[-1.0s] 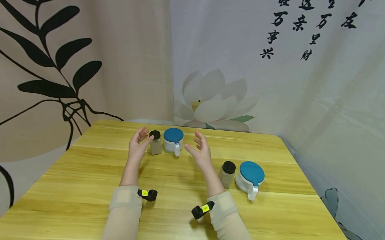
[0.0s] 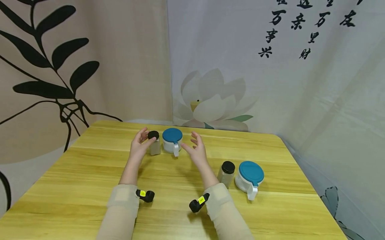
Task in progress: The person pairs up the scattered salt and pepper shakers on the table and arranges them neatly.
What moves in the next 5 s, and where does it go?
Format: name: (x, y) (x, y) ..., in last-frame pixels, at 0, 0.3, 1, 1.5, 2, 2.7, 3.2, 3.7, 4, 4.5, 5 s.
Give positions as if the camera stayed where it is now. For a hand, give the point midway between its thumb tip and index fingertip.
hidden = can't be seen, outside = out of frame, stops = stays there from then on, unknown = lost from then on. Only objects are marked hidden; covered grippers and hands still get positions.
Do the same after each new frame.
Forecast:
right hand: (183, 137) (182, 136) (177, 138) (176, 137) (174, 136) stops

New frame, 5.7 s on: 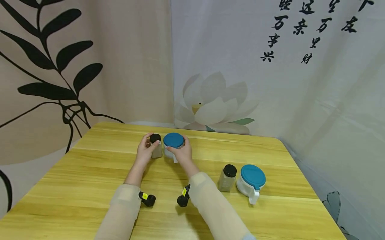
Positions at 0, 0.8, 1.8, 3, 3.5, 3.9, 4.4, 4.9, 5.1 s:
glass shaker with black cap: (156, 146) (156, 147) (158, 146) (160, 149) (161, 152) (161, 155) (160, 158) (159, 161) (160, 162)
white seasoning jar with blue lid: (174, 145) (174, 148) (180, 149) (184, 152) (186, 154) (186, 155) (186, 158) (187, 161) (187, 162)
left hand: (153, 136) (153, 137) (155, 135) (157, 139) (157, 142) (157, 145) (158, 148) (157, 151) (157, 152)
right hand: (172, 140) (172, 142) (177, 144) (182, 146) (183, 148) (183, 150) (184, 154) stops

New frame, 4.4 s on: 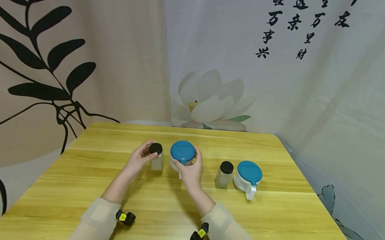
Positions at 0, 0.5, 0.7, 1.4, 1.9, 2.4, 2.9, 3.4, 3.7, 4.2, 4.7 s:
glass shaker with black cap: (156, 157) (156, 159) (157, 161) (155, 163) (156, 165) stops
white seasoning jar with blue lid: (182, 157) (183, 159) (184, 160) (182, 164) (181, 166) (180, 167) (180, 169) stops
left hand: (154, 147) (153, 150) (154, 151) (153, 153) (154, 156) stops
right hand: (180, 152) (181, 154) (181, 155) (180, 159) (179, 161) (178, 162) (177, 163) stops

